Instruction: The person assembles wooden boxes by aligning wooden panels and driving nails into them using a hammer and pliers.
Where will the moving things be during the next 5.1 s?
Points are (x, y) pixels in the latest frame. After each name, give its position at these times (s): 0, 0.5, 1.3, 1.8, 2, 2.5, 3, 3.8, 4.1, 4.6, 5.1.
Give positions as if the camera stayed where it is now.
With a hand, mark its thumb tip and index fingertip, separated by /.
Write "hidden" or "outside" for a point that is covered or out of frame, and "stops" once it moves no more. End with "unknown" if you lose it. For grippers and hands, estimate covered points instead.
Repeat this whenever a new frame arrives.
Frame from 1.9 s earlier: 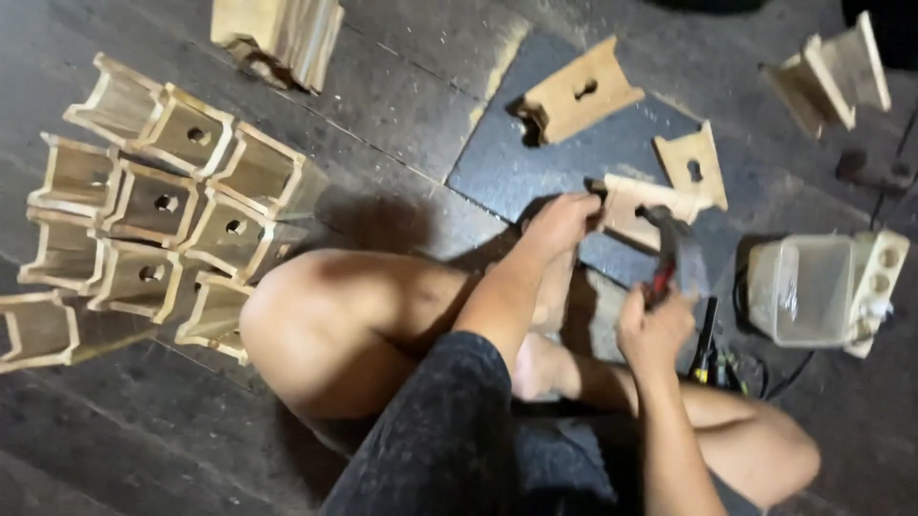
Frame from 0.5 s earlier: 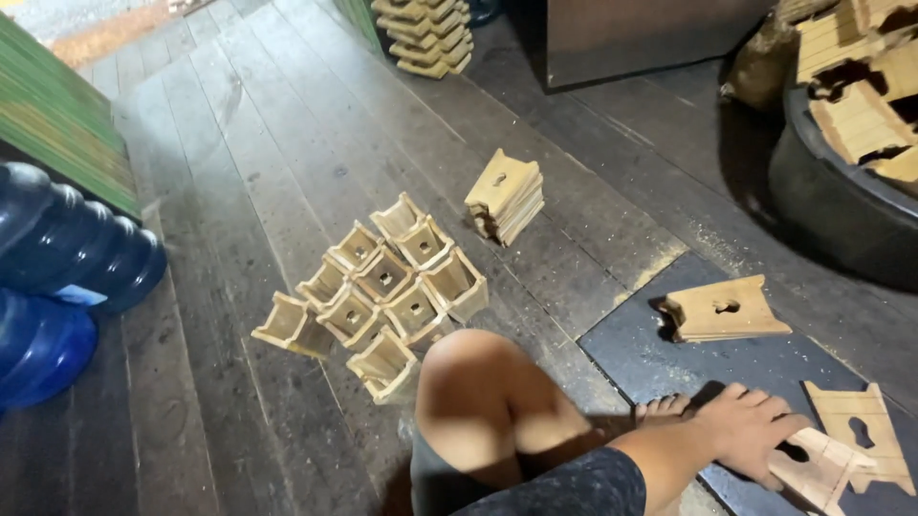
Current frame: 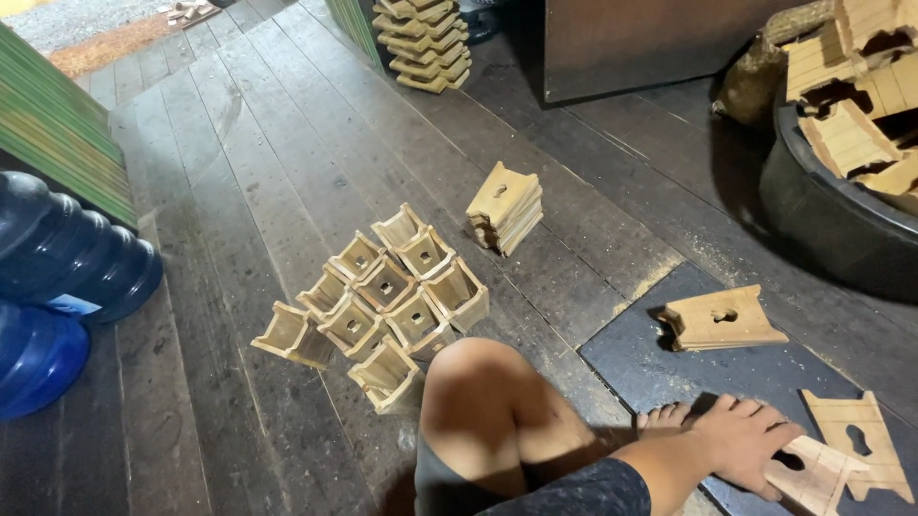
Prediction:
left hand: (781, 499)/(803, 430) (783, 503)/(806, 433) (762, 499)/(796, 435) (764, 499)/(796, 434) (764, 499)/(798, 435) (766, 498)/(797, 436) (766, 499)/(797, 438) (767, 500)/(798, 437) (766, 500)/(798, 437) (760, 490)/(798, 437) (758, 476)/(798, 437)

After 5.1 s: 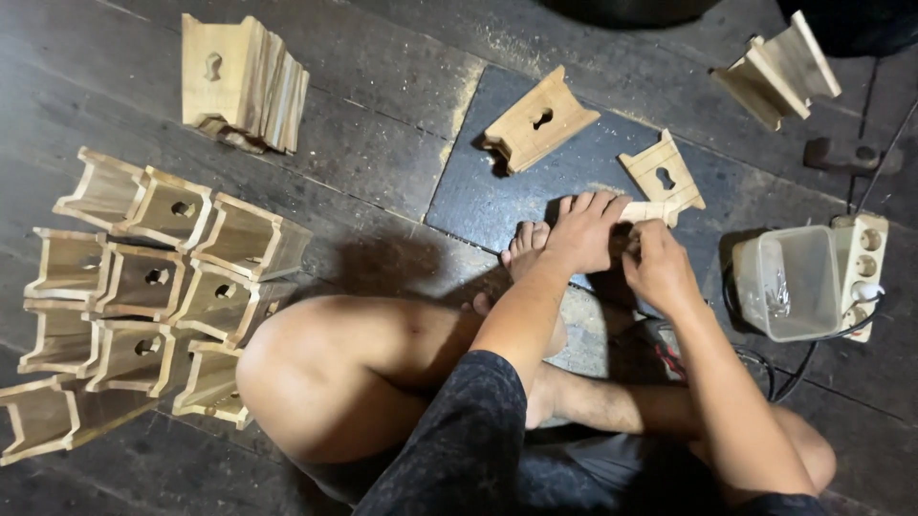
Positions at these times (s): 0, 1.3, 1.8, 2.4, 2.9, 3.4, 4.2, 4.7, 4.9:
claw hammer with red and black handle: (661, 351) (688, 306) (653, 289) (665, 286) (655, 288) (662, 285) (679, 376) stops
partly assembled wooden box: (640, 218) (639, 230) (637, 226) (639, 227) (639, 228) (643, 225) (726, 273) (630, 242) (668, 252)
left hand: (607, 248)/(626, 199) (619, 262)/(626, 199) (622, 240)/(625, 199) (613, 240)/(624, 198) (617, 245)/(622, 198) (619, 249)/(621, 195) (648, 316)/(670, 213) (652, 178)/(677, 95) (641, 183)/(693, 156)
right hand: (630, 252)/(635, 237) (660, 316)/(688, 295) (636, 311)/(651, 275) (644, 306)/(662, 282) (640, 306)/(654, 282) (644, 308)/(655, 301) (635, 300)/(705, 239) (593, 276)/(641, 227) (627, 280)/(670, 237)

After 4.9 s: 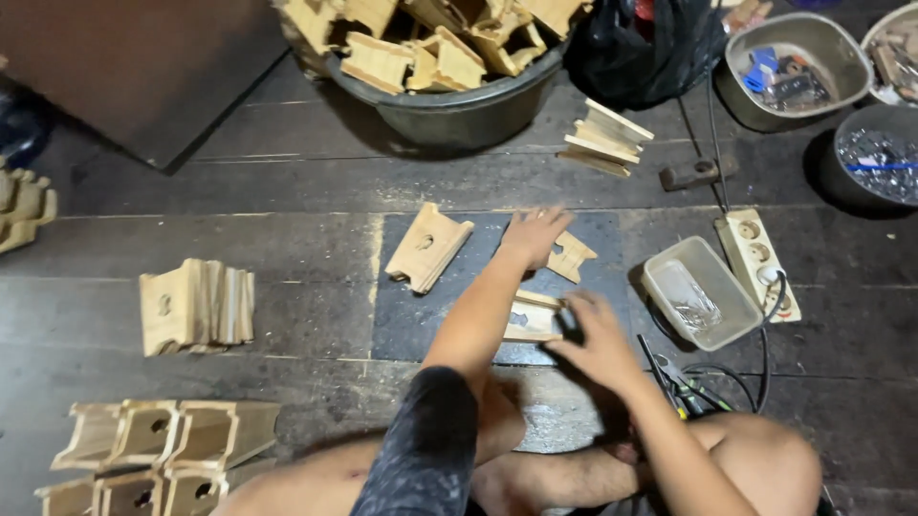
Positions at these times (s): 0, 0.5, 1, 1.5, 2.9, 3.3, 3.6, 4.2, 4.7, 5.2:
claw hammer with red and black handle: (629, 417) (629, 417) (629, 417) (629, 417) (629, 417) (629, 417) (629, 415) (628, 410) (627, 406) (608, 389)
wooden panel with keyhole cutout: (559, 249) (553, 267) (525, 312) (528, 308) (533, 308) (532, 306) (533, 307) (534, 300) (533, 307) (532, 308)
left hand: (542, 253)/(572, 216) (546, 299)/(564, 242) (515, 344)/(535, 284) (527, 345)/(531, 284) (536, 342)/(538, 282) stops
right hand: (544, 344)/(564, 293) (683, 307)/(683, 291) (677, 299)/(679, 298) (664, 298)/(667, 290) (572, 335)/(562, 328) (556, 329)/(557, 320) (553, 329)/(555, 316) (555, 334)/(555, 317) (612, 418)/(639, 392) (613, 412)/(617, 371)

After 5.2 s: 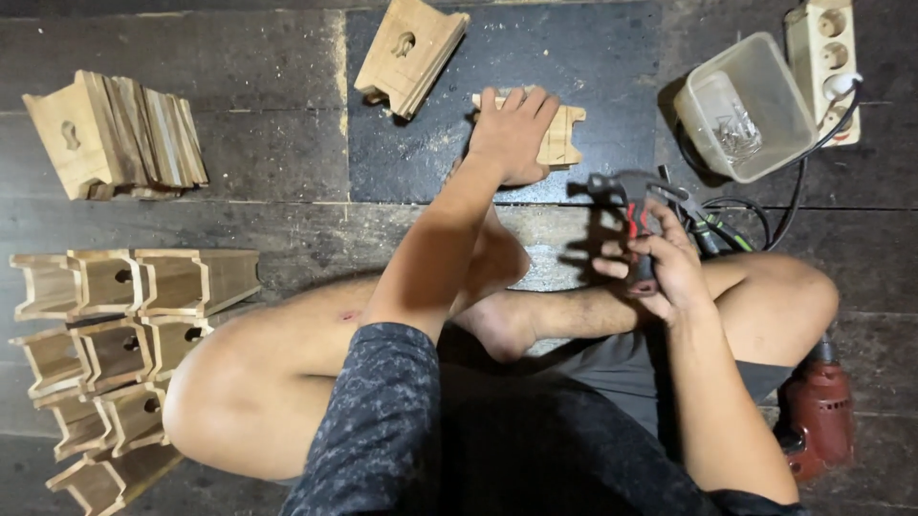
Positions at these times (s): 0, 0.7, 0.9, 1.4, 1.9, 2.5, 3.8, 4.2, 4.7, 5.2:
claw hammer with red and black handle: (634, 221) (596, 185) (624, 193) (632, 192) (616, 191) (636, 197) (603, 202) (609, 197) (614, 202) (634, 229)
partly assembled wooden box: (551, 153) (551, 154) (552, 156) (551, 154) (550, 154) (551, 156) (552, 152) (550, 149) (547, 150) (540, 109)
wooden panel with keyhole cutout: (545, 133) (545, 133) (546, 136) (543, 134) (545, 133) (544, 135) (546, 133) (545, 129) (541, 130) (538, 94)
left hand: (546, 173)/(553, 102) (551, 172)/(552, 100) (543, 168)/(553, 108) (545, 169)/(553, 106) (543, 167)/(553, 109) (544, 172)/(552, 110) (544, 171)/(554, 100) (544, 165)/(553, 98) (539, 174)/(555, 98) (559, 145)/(548, 67)
right hand: (629, 249)/(639, 205) (584, 216)/(602, 177) (592, 231)/(615, 190) (611, 215)/(635, 197) (604, 218)/(614, 193) (608, 208)/(638, 188) (591, 226)/(598, 211) (593, 217)/(606, 230) (603, 228)/(633, 184) (724, 151)/(739, 129)

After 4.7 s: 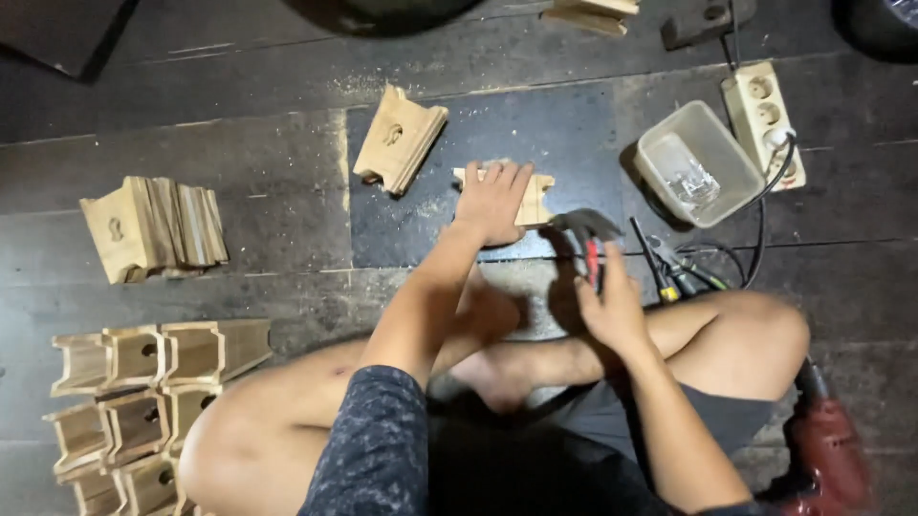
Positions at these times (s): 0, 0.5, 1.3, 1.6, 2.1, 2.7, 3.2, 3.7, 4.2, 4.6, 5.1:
claw hammer with red and black handle: (591, 255) (615, 279) stops
partly assembled wooden box: (526, 214) (513, 181) (524, 191) (531, 188) (536, 191) (545, 197) (550, 198) (548, 198) stops
wooden panel with keyhole cutout: (519, 196) (510, 169) (522, 183) (528, 180) (534, 184) (542, 189) stops
left hand: (521, 234)/(529, 169) (533, 210)/(517, 147) (495, 231)/(483, 204) (500, 230)/(499, 214) (496, 234)/(492, 207) (508, 236)/(487, 187) (513, 236)/(508, 216) (518, 232)/(511, 224) (527, 228)/(513, 223) (523, 231)/(510, 222) (529, 227)/(518, 224)
right hand: (582, 280)/(605, 239) (687, 204)/(698, 183) (717, 184)/(713, 161) (705, 173)/(709, 151) (585, 214)/(590, 178) (592, 227)/(604, 187) (583, 241)/(612, 193) (575, 227)/(574, 221) (534, 212)/(531, 206) (546, 208)/(549, 194) (543, 219)/(526, 204)

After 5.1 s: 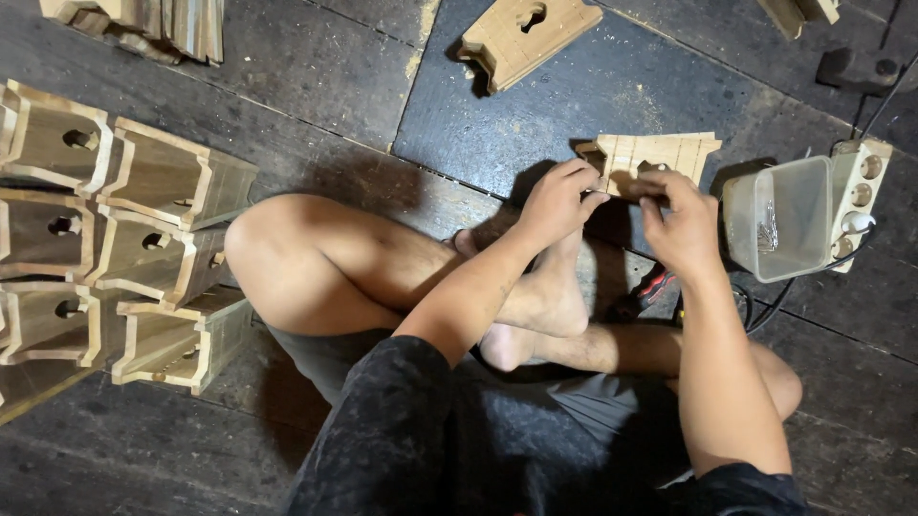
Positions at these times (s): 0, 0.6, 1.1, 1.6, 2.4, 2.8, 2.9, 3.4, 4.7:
claw hammer with red and black handle: (656, 285) (656, 285) (656, 285) (656, 285) (695, 265) (660, 237) (648, 239) (702, 202) (706, 202)
right hand: (638, 199)/(636, 177) (642, 187)/(648, 169) (643, 183)/(647, 166) (658, 216)/(691, 211) (664, 276)/(732, 242) (638, 260)/(670, 226) (628, 259)/(654, 220) (664, 214)/(696, 200) (668, 212)/(704, 205)

